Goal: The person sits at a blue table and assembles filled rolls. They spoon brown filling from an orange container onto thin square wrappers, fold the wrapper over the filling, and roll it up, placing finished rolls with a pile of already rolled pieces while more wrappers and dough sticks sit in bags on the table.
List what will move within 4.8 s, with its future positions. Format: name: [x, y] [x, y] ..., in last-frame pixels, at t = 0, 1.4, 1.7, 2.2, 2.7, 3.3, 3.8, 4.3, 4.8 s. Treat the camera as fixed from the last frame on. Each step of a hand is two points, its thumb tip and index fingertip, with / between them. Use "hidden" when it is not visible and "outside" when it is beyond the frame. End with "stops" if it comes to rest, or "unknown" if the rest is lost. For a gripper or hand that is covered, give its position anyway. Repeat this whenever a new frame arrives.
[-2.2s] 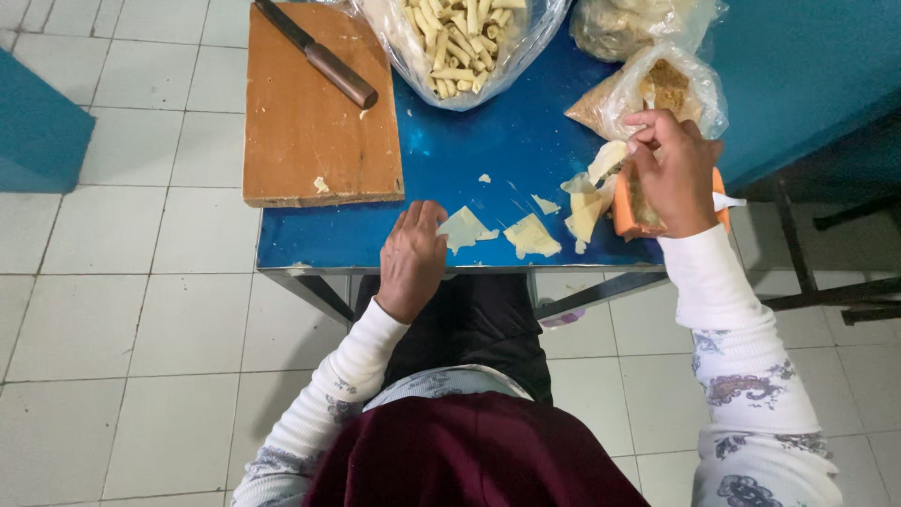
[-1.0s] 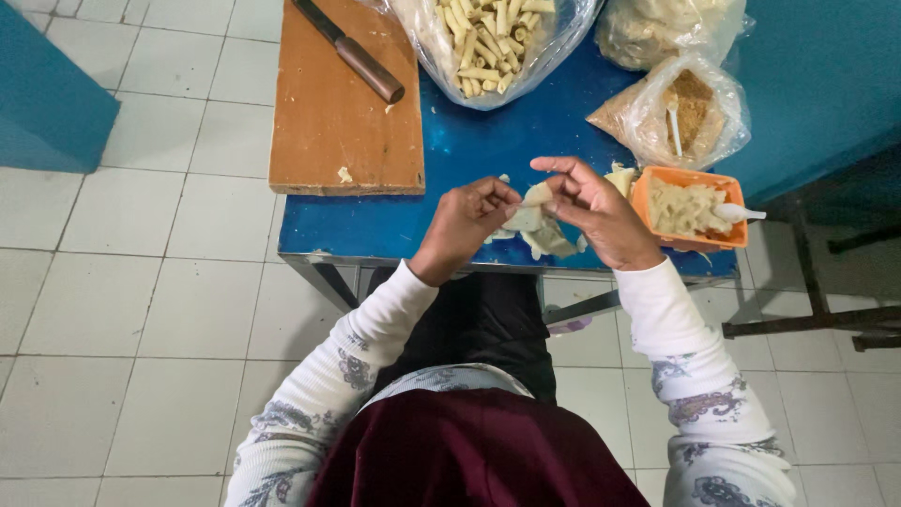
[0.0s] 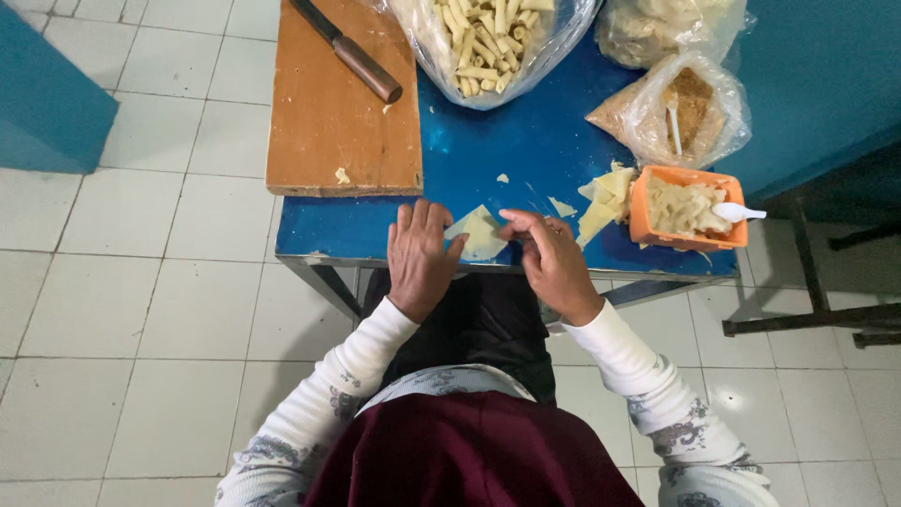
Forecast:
white plastic spoon with brown residue: [674, 121] [683, 117] [698, 115] [506, 228] [498, 239] [702, 110] [676, 132] stops
left hand: [463, 237]/[446, 225] [458, 237]/[451, 230] [449, 228]/[449, 219] [449, 234]/[448, 210] [453, 232]/[456, 214] [470, 256]/[462, 217] [467, 256]/[467, 223] [469, 254]/[468, 225] [467, 237]/[470, 233]
right hand: [527, 243]/[502, 211] [688, 110]/[687, 113] [708, 127]/[706, 122] [536, 240]/[536, 236] [530, 254]/[525, 242] [722, 123]/[718, 125] [507, 247]/[510, 233] [507, 243]/[501, 216] [486, 245]/[486, 234]

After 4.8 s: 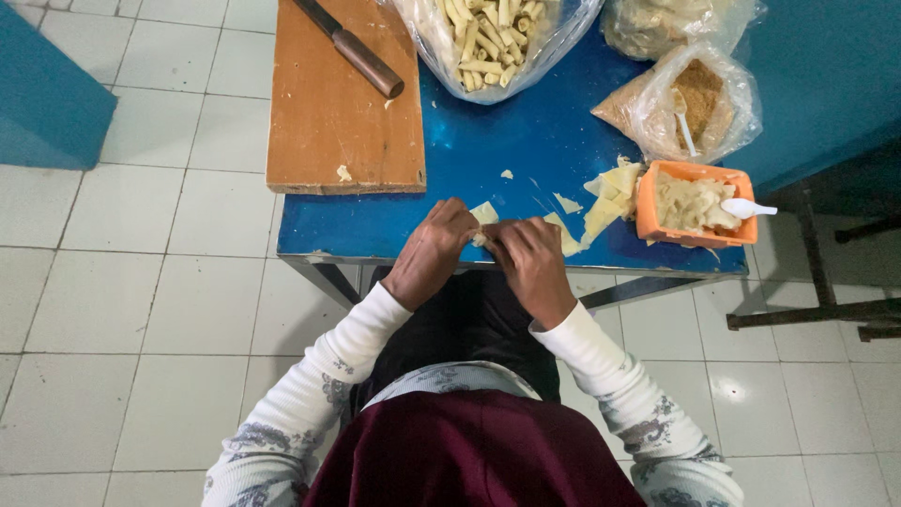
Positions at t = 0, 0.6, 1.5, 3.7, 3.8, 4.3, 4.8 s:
yellow wrapper with ragged edge: [563, 235] [563, 235] [563, 235] [563, 235] [563, 235] [567, 233] [532, 231]
left hand: [470, 233]/[473, 229] [475, 238]/[475, 227] [483, 231]/[477, 224] [520, 231]/[510, 207] [533, 240]/[520, 219] [524, 230]/[518, 223] [485, 230]/[484, 212]
right hand: [489, 241]/[490, 230] [489, 241]/[489, 228] [489, 226]/[488, 219] outside [653, 33]/[639, 25] [700, 117]/[695, 117] [675, 116]/[689, 120]

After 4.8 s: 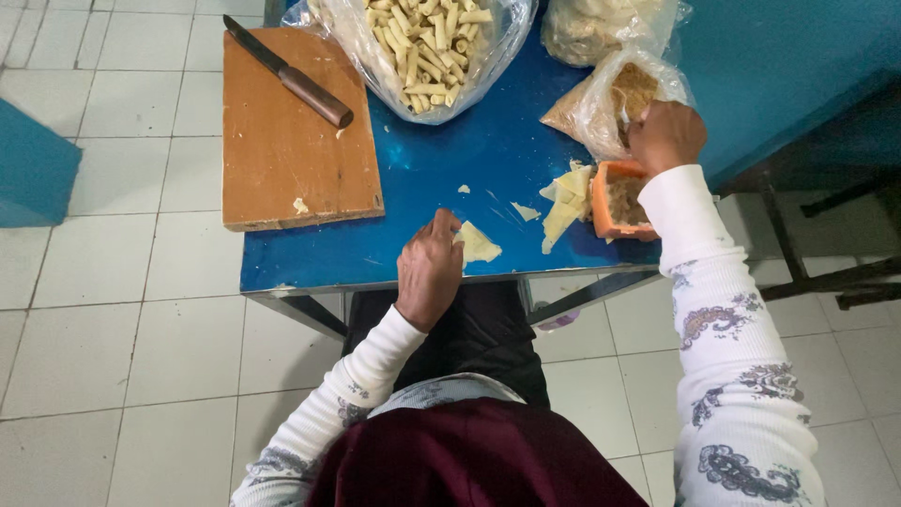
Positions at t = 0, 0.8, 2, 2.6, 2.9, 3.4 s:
white plastic spoon with brown residue: [635, 118] [645, 108] [505, 249] [628, 114] stops
left hand: [455, 244]/[452, 226] [451, 246]/[445, 218] [460, 246]/[461, 221] [472, 263]/[467, 233] [484, 267]/[490, 236] [486, 266]/[488, 238]
right hand: [625, 114]/[638, 117] [659, 115]/[659, 118] [536, 263]/[535, 254] [570, 181]/[561, 172] [503, 257]/[507, 246] [504, 256]/[507, 240]

